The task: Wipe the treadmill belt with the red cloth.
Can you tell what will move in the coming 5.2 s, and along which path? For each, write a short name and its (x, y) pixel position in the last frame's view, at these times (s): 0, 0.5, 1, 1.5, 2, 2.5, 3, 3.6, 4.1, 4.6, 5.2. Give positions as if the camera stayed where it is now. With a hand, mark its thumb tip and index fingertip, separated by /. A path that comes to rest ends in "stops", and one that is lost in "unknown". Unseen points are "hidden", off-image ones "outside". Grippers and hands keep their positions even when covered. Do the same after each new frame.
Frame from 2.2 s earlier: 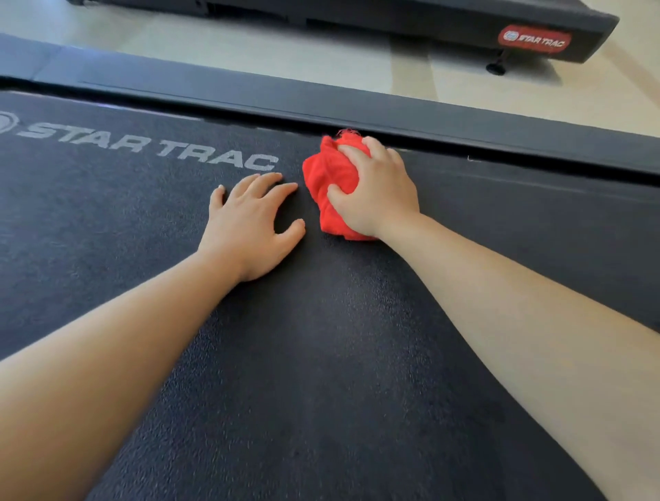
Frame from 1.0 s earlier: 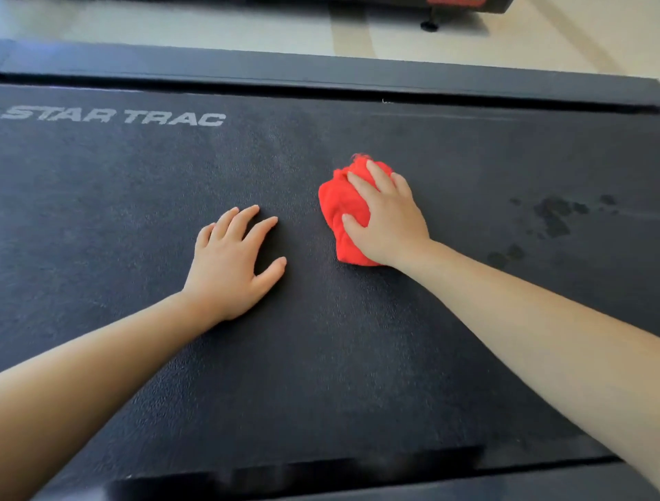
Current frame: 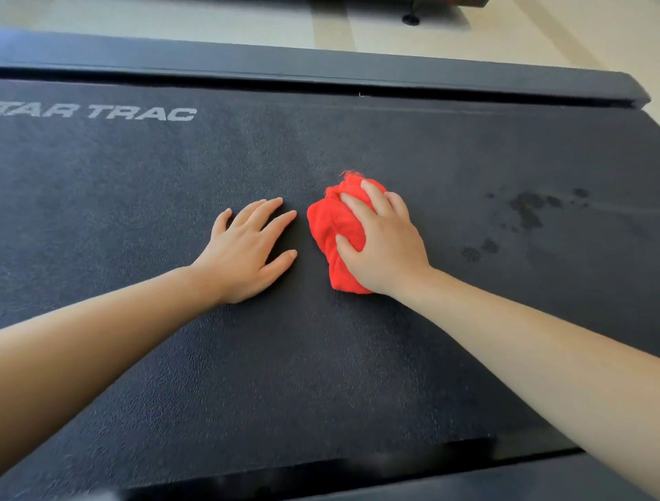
red cloth: (343, 229) (322, 153) (313, 128) (317, 149) (347, 180) (398, 228) (363, 144) (363, 147) (351, 132) (392, 177) (473, 265)
left hand: (294, 249)/(292, 210) (280, 165)/(277, 137) (283, 164)/(277, 135) (279, 164)/(276, 137) (278, 173)/(274, 144) (334, 210)/(342, 185) (321, 161)/(315, 136) (324, 160)/(317, 135) (318, 158)/(314, 142) (351, 207)/(334, 180) (424, 309)/(410, 267)
right hand: (339, 233)/(343, 192) (316, 153)/(323, 119) (307, 128)/(314, 101) (313, 148)/(319, 118) (343, 184)/(349, 152) (394, 230)/(402, 193) (360, 143)/(366, 116) (360, 148)/(365, 123) (350, 128)/(354, 106) (390, 182)/(386, 151) (474, 279)/(460, 234)

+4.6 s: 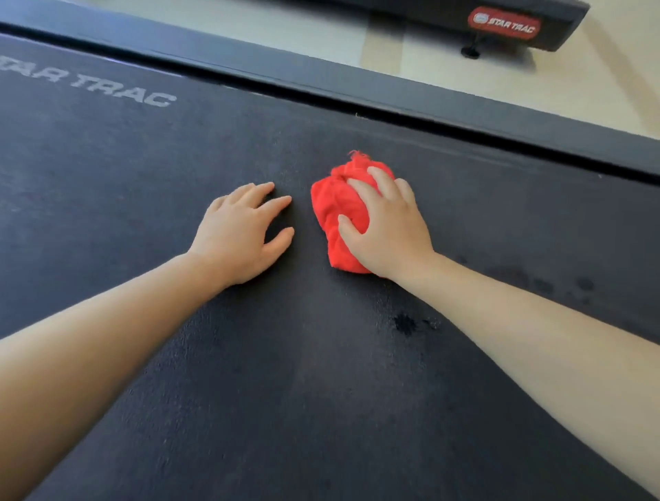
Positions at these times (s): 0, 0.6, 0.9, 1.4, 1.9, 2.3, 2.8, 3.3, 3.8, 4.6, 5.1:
red cloth: (346, 210) (399, 338) (381, 311) (368, 445) (320, 358) (398, 393) (445, 384) (395, 464) (475, 381) (449, 270) (405, 165)
left hand: (288, 232)/(285, 198) (311, 377)/(322, 320) (311, 379)/(322, 321) (245, 451)/(268, 376) (248, 446)/(253, 361) (302, 410)/(297, 335) (339, 394)/(333, 326) (294, 396)/(300, 329) (354, 390)/(354, 322) (402, 250)/(396, 208) (382, 186)/(371, 156)
right hand: (339, 215)/(350, 179) (393, 357)/(396, 297) (377, 324)/(379, 269) (362, 483)/(359, 393) (311, 374)/(313, 306) (399, 414)/(403, 347) (437, 400)/(447, 334) (376, 483)/(390, 398) (469, 391)/(484, 333) (448, 270)/(458, 226) (404, 161)/(412, 128)

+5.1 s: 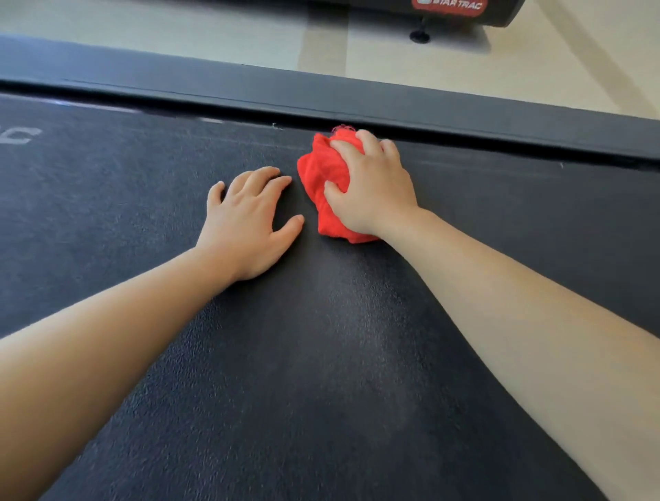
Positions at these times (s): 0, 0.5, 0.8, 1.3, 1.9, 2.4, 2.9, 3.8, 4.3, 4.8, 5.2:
red cloth: (331, 182) (366, 208) (454, 297) (423, 180) (493, 345) (499, 280) (515, 256) (578, 317) (571, 330) (572, 469) (584, 491)
left hand: (301, 214)/(288, 176) (306, 223)/(292, 182) (383, 265)/(370, 217) (387, 247)/(380, 206) (396, 289)/(379, 238) (406, 303)/(390, 255) (466, 256)/(460, 214) (459, 244)/(446, 207) (491, 378)/(480, 323) outside/(473, 419) outside/(476, 422)
right hand: (327, 178)/(333, 137) (363, 209)/(369, 167) (449, 297)/(461, 245) (421, 177)/(434, 141) (491, 352)/(497, 290) (497, 281)/(510, 238) (522, 255)/(534, 214) (572, 321)/(582, 270) (573, 334)/(574, 282) (569, 480)/(559, 396) outside/(575, 418)

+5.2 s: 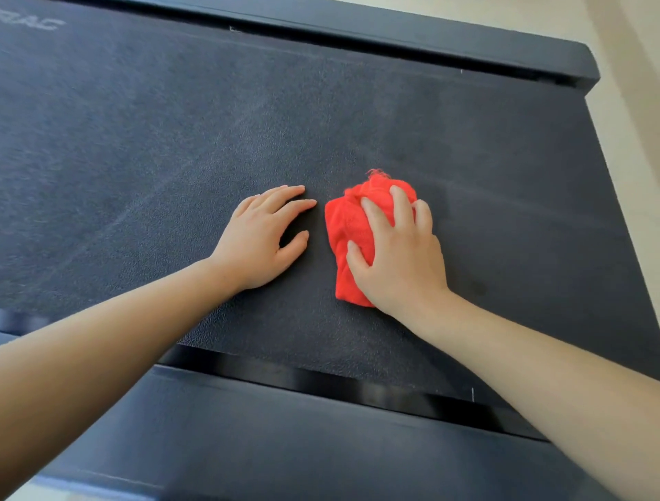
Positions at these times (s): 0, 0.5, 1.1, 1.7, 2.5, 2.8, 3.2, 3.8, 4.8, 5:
red cloth: (361, 237) (448, 286) (490, 298) (463, 178) (465, 97) (512, 165) (521, 127) (527, 160) (541, 294) (577, 332)
left hand: (307, 233)/(311, 203) (358, 222)/(364, 195) (407, 256)/(413, 225) (415, 170)/(415, 139) (437, 121)/(432, 99) (453, 134)/(447, 110) (488, 145)/(484, 117) (481, 150)/(480, 123) (472, 239)/(480, 206) (508, 265)/(525, 231)
right hand: (351, 239)/(367, 197) (442, 293)/(461, 250) (465, 306)/(479, 251) (452, 175)/(463, 134) (456, 95)/(462, 70) (505, 167)/(510, 135) (522, 121)/(529, 96) (523, 161)/(529, 132) (532, 303)/(547, 260) (573, 339)/(583, 297)

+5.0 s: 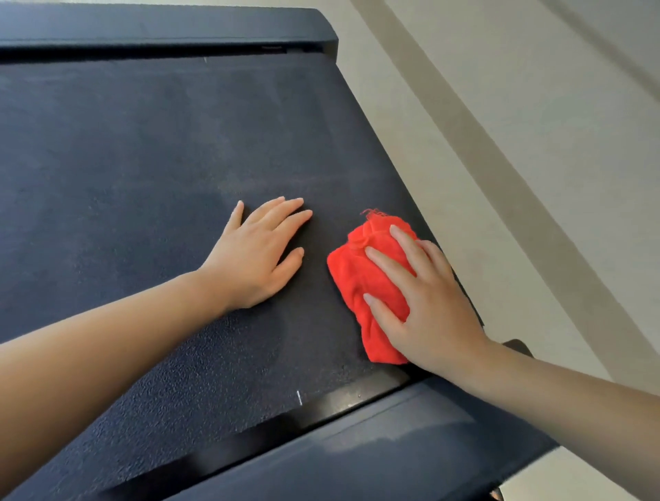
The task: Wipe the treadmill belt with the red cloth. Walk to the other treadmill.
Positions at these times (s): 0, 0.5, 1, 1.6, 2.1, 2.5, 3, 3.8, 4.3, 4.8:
red cloth: (371, 285) (363, 206) (327, 116) (334, 118) (364, 174) (392, 242) (648, 272) hidden hidden hidden
left hand: (300, 248)/(306, 207) (310, 193)/(300, 158) (290, 116)/(279, 90) (291, 118)/(280, 92) (295, 120)/(280, 96) (343, 244)/(334, 208) (550, 261)/(523, 225) unknown
right hand: (368, 295)/(367, 250) (360, 212)/(360, 175) (323, 110)/(323, 78) (331, 122)/(327, 88) (349, 184)/(364, 136) (382, 259)/(389, 205) (652, 275)/(644, 221) unknown

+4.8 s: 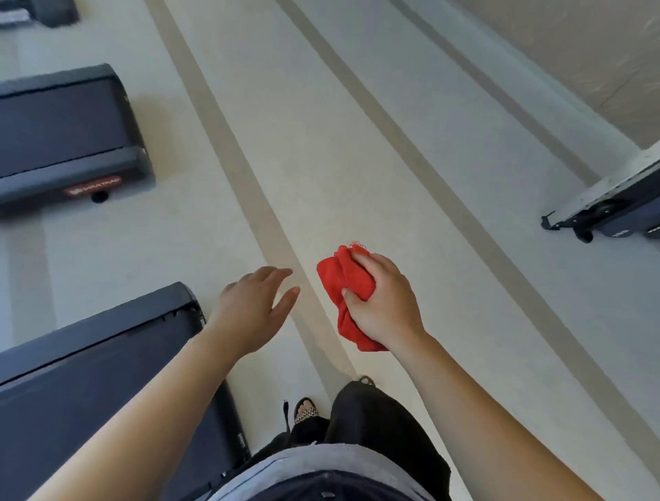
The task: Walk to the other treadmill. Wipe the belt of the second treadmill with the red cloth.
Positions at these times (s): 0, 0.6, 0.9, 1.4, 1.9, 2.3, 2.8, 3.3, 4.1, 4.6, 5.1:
red cloth: (350, 292) (261, 121) (217, 86) (103, 37) (43, 4) outside (3, 12) (86, 105) (103, 117) (97, 94) (95, 93)
left hand: (295, 287)/(291, 267) (227, 113)/(218, 113) (178, 81)/(171, 86) (68, 37)/(66, 45) (15, 3)/(15, 12) outside outside (70, 108)/(73, 108) (90, 114)/(88, 107) (85, 98)/(80, 91) (85, 98)/(80, 90)
right hand: (344, 287)/(350, 245) (258, 120)/(249, 94) (213, 84)/(202, 61) (96, 34)/(88, 15) (38, 1)/outside outside (1, 10)/(9, 1) (85, 106)/(84, 95) (100, 118)/(98, 106) (94, 93)/(92, 82) (93, 92)/(92, 82)

